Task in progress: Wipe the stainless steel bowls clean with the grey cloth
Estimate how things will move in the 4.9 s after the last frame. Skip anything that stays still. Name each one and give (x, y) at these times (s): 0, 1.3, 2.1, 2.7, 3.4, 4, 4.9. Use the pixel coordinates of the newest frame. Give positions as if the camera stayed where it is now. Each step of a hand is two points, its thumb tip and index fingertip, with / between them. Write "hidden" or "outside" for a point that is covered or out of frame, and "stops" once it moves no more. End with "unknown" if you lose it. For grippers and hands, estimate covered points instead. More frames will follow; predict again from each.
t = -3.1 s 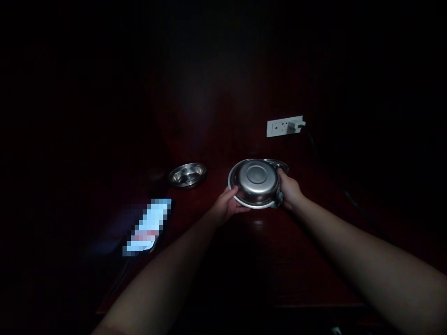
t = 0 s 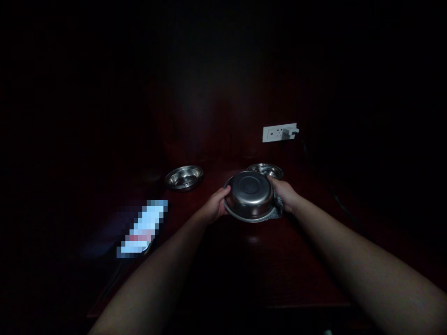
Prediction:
stainless steel bowl: (249, 195) (249, 187) (249, 191) (249, 202) (249, 203) (252, 183) (246, 190)
grey cloth: (277, 207) hidden (275, 205) (277, 207) (279, 209) (277, 197) (272, 204)
left hand: (230, 188)/(241, 191) (235, 190)/(234, 185) (231, 186)/(235, 185) (230, 188)/(236, 189) (230, 188)/(236, 189) (222, 182)/(235, 185) (228, 185)/(236, 184)

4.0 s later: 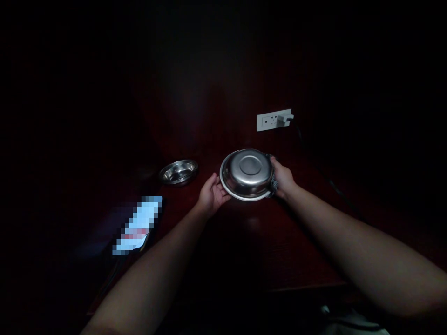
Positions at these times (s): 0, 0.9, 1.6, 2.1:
stainless steel bowl: (247, 173) (242, 180) (242, 183) (246, 185)
grey cloth: (273, 185) (268, 193) (270, 193) (273, 192)
left hand: (216, 174)/(230, 176) (223, 176)/(231, 175) (223, 177)/(232, 175) (227, 179)/(233, 178)
right hand: (269, 159)/(264, 164) (263, 164)/(256, 170) stops

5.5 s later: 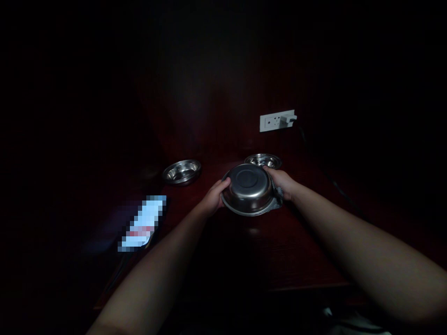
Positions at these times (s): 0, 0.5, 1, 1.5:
stainless steel bowl: (248, 188) (248, 189) (249, 192) (251, 201)

